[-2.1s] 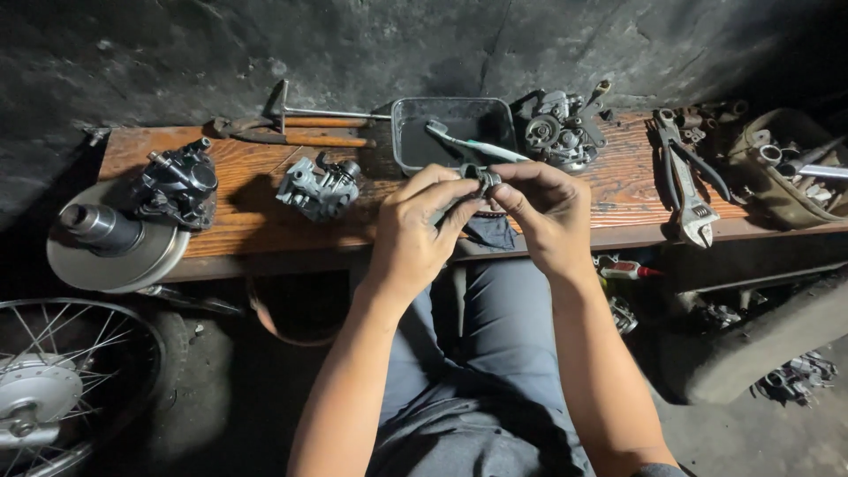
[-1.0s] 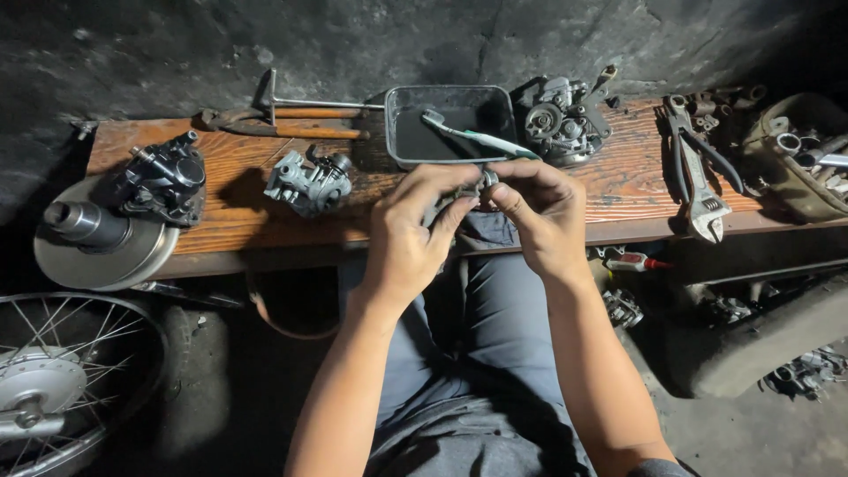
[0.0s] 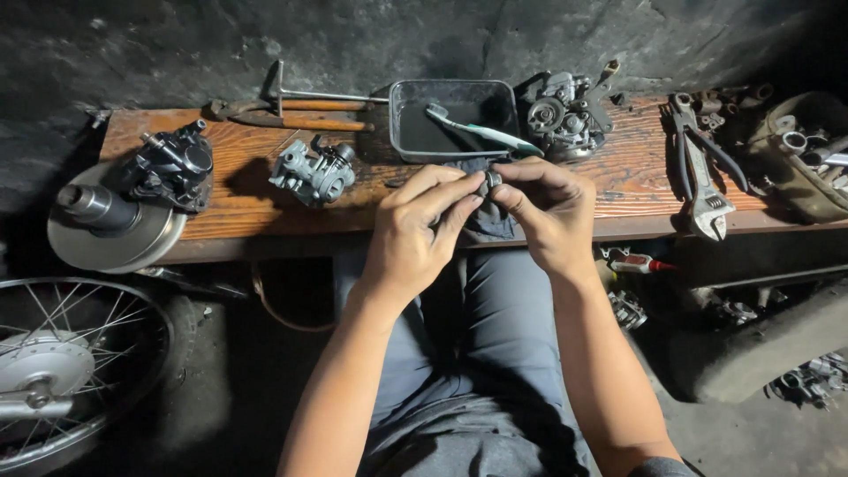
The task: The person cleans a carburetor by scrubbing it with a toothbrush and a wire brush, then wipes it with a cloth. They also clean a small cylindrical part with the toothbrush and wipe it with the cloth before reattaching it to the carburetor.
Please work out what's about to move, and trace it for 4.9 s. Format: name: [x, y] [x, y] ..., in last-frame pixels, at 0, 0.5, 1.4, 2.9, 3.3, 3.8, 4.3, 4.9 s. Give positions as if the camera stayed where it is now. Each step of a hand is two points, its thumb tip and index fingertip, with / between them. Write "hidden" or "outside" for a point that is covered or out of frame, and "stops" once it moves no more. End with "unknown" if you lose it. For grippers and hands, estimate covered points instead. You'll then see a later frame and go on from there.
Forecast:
small cylindrical metal cap: [492, 182] [482, 196] [481, 185] [474, 173] [464, 172] [482, 170] [484, 173] [465, 175]
grey wiping cloth: [450, 215] [434, 247] [442, 242] [457, 232] [474, 204] [489, 199] [485, 218] [474, 201]
left hand: [478, 194]/[489, 178] [468, 198]/[470, 196] [475, 192]/[472, 192] [470, 182]/[474, 157] [479, 191]/[471, 160] [482, 188]/[484, 159] [486, 189]/[483, 162] [471, 192]/[466, 166]
right hand: [489, 187]/[496, 169] [479, 209]/[489, 187] [481, 190]/[487, 191] [464, 193]/[493, 147] [481, 183]/[500, 184] [493, 179]/[496, 169] [498, 183]/[504, 173] [478, 182]/[489, 176]

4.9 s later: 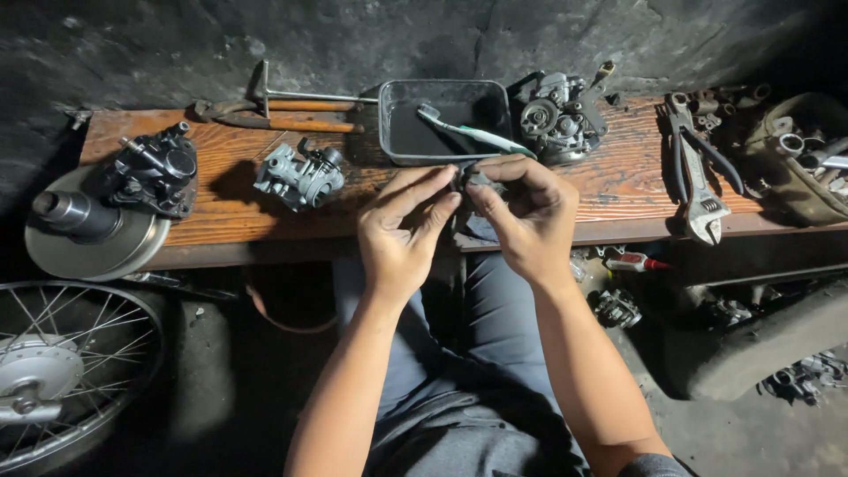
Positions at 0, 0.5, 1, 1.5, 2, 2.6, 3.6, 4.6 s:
small cylindrical metal cap: [458, 180] [452, 186] [438, 180] [446, 189] [449, 191] [465, 184] [428, 192] [395, 196]
grey wiping cloth: [468, 205] [463, 202] [447, 210] [449, 231] [464, 210] [472, 208] [439, 233] [422, 256]
left hand: [464, 197]/[459, 171] [457, 203]/[453, 188] [444, 200]/[435, 172] [440, 205]/[448, 182] [457, 203]/[449, 181] [470, 197]/[468, 177] [434, 211]/[420, 183] [395, 212]/[382, 187]
right hand: [472, 186]/[484, 179] [466, 188]/[473, 182] [456, 189]/[463, 178] [453, 196]/[460, 183] [470, 171]/[471, 166] [474, 190]/[486, 181] [458, 182]/[470, 168] [407, 217]/[417, 204]

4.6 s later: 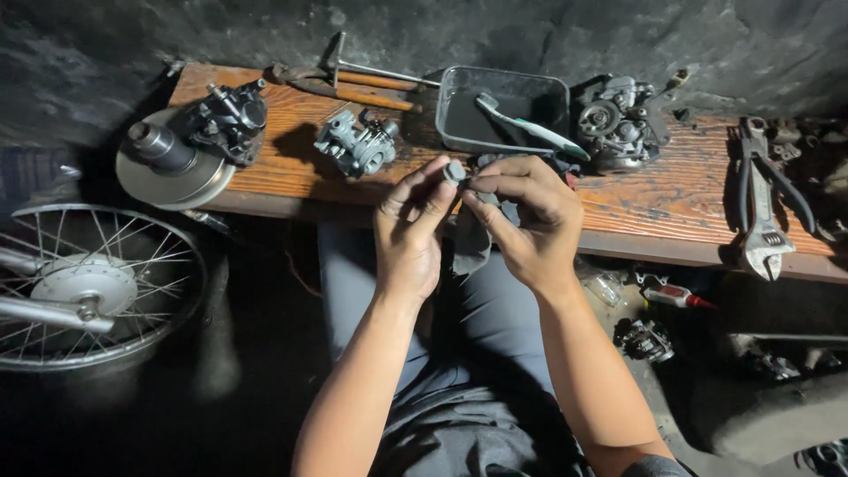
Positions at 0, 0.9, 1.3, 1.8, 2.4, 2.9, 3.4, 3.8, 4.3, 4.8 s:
silver carburetor: [355, 142] [355, 142] [355, 142] [355, 142] [355, 142] [355, 142] [347, 142] [363, 154] [367, 153] [372, 153]
small cylindrical metal cap: [454, 172] [473, 175] [465, 171] [455, 166] [432, 180] [430, 183] [427, 185] [429, 182] [422, 190] [411, 177]
grey wiping cloth: [474, 228] [478, 222] [483, 233] [396, 229] [263, 146] [289, 145] stops
left hand: [453, 188]/[444, 162] [468, 195]/[462, 165] [513, 195]/[514, 170] [382, 204]/[384, 166] [277, 147]/[267, 115] [360, 132]/[306, 86] [365, 148]/[326, 117] [320, 134]/[331, 119] [343, 127]/[345, 129] [349, 121]/[355, 134]
right hand: [464, 193]/[476, 182] [508, 177]/[503, 176] [505, 184]/[505, 165] [452, 170]/[453, 154] [426, 183]/[436, 165] [424, 195]/[436, 176] [421, 194]/[434, 177] [429, 187]/[432, 175] [414, 201]/[426, 183] [451, 181]/[435, 200]

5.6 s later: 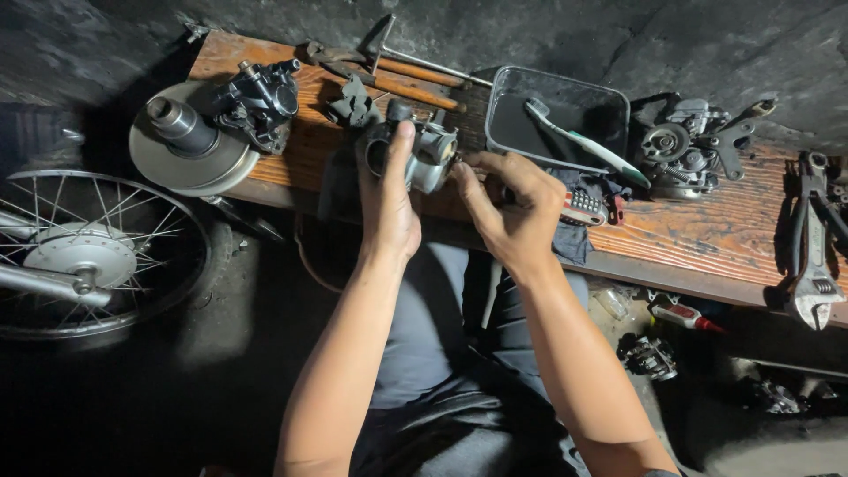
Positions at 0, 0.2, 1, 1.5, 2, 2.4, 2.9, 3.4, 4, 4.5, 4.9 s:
silver carburetor: [417, 150] [394, 148] [384, 139] [400, 152] [408, 158] [412, 161] [423, 164] [434, 163] [434, 163] [452, 162] [462, 164]
small cylindrical metal cap: [457, 160] [461, 163] [476, 173] [484, 178] [478, 193] [478, 177] [468, 178] [470, 177] [469, 174] [481, 175] [486, 180]
left hand: [408, 121]/[387, 120] [383, 114]/[368, 114] [412, 130]/[395, 123] [423, 144]/[391, 127] [431, 155]/[385, 130] [432, 159]/[385, 130] [444, 165]/[391, 132] [453, 169]/[400, 134] [453, 168]/[400, 133] [462, 168]/[408, 131] [469, 172]/[417, 136]
right hand: [458, 168]/[462, 159] [467, 152]/[476, 143] [511, 205]/[495, 171] [472, 187]/[479, 163] [449, 202]/[459, 185] [473, 187]/[470, 165] [459, 192]/[473, 169] [456, 194]/[480, 177] [465, 189]/[482, 177] [477, 186]/[493, 177] [483, 195]/[498, 183]

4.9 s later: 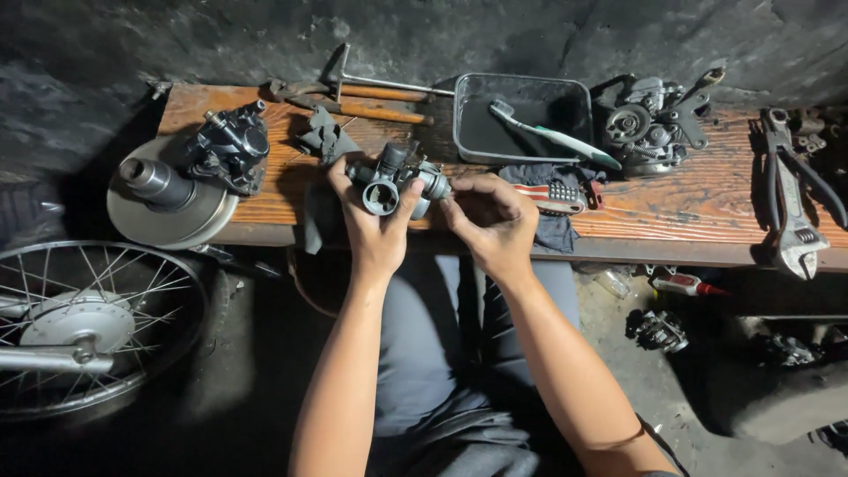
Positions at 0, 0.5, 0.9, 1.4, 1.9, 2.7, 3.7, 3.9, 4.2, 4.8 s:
silver carburetor: [396, 183] [398, 182] [398, 183] [400, 182] [398, 184] [390, 181] [380, 185] stops
small cylindrical metal cap: [441, 188] [442, 188] [442, 188] [444, 186] [442, 188] [434, 188] [423, 197] stops
left hand: [423, 183]/[367, 156] [423, 183]/[367, 156] [427, 183]/[369, 155] [430, 183]/[373, 157] [425, 183]/[370, 157] [417, 179]/[358, 152] [409, 189]/[358, 157] [406, 187]/[357, 159] [404, 187]/[355, 159] [410, 192]/[357, 159]
right hand: [441, 203]/[453, 190] [444, 198]/[457, 189] [445, 200]/[463, 189] [448, 197]/[458, 184] [442, 204]/[453, 188] [432, 203]/[443, 186] [437, 191]/[445, 215] [431, 194]/[435, 225] [424, 213]/[433, 222] [425, 216]/[430, 220]

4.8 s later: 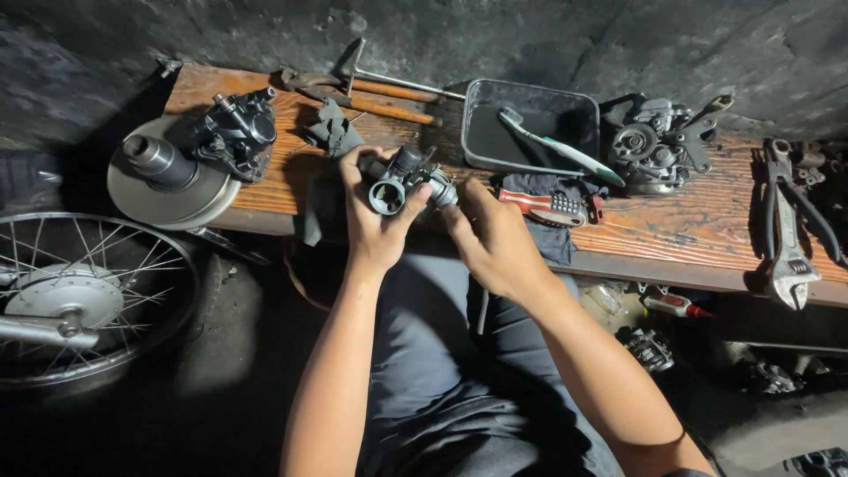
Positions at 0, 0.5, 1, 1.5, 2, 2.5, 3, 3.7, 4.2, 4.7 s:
right hand: [449, 214]/[452, 218] [463, 195]/[457, 221] [455, 205]/[447, 234] [448, 206]/[448, 231] [449, 213]/[448, 221] [458, 215]/[455, 241] [453, 221]/[453, 236] [450, 208]/[451, 242] [445, 206]/[442, 234] [444, 212]/[458, 211]

